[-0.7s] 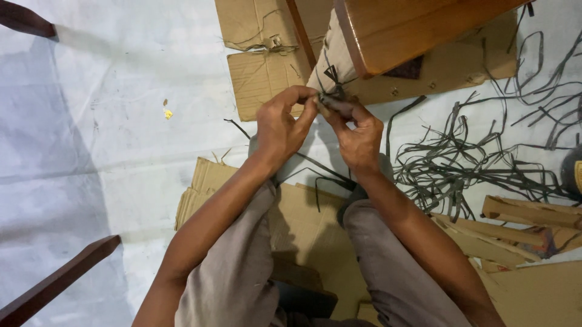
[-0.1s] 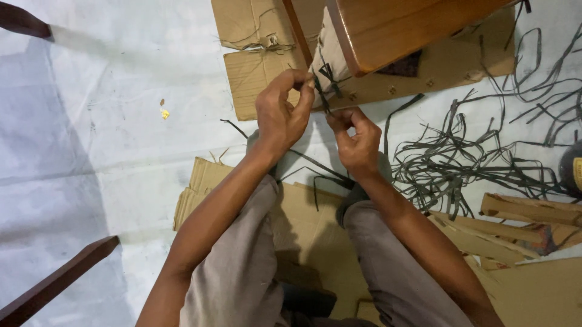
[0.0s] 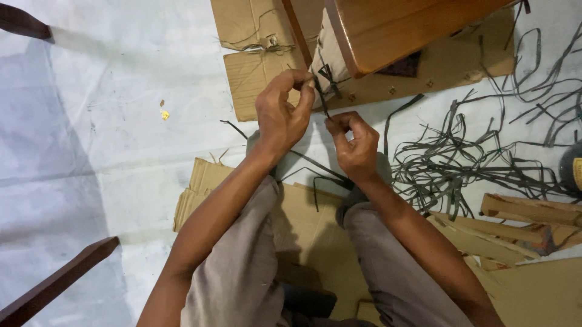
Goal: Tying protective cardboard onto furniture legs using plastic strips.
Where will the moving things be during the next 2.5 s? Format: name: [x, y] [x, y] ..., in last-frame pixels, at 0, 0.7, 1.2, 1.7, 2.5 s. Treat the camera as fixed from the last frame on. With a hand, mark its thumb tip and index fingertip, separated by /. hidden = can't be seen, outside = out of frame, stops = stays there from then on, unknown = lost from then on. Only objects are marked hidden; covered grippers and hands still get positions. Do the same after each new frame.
short black plastic strip: [322, 98] [319, 121] [333, 149] [345, 171] [344, 170]
left hand: [308, 82]/[306, 78] [324, 102]/[308, 91] [308, 103]/[301, 104] [343, 162]/[335, 158] [341, 176]/[336, 171]
right hand: [329, 121]/[333, 121] [319, 130]/[321, 127] [323, 135]/[322, 131] [343, 148]/[343, 143] [377, 155]/[388, 145]

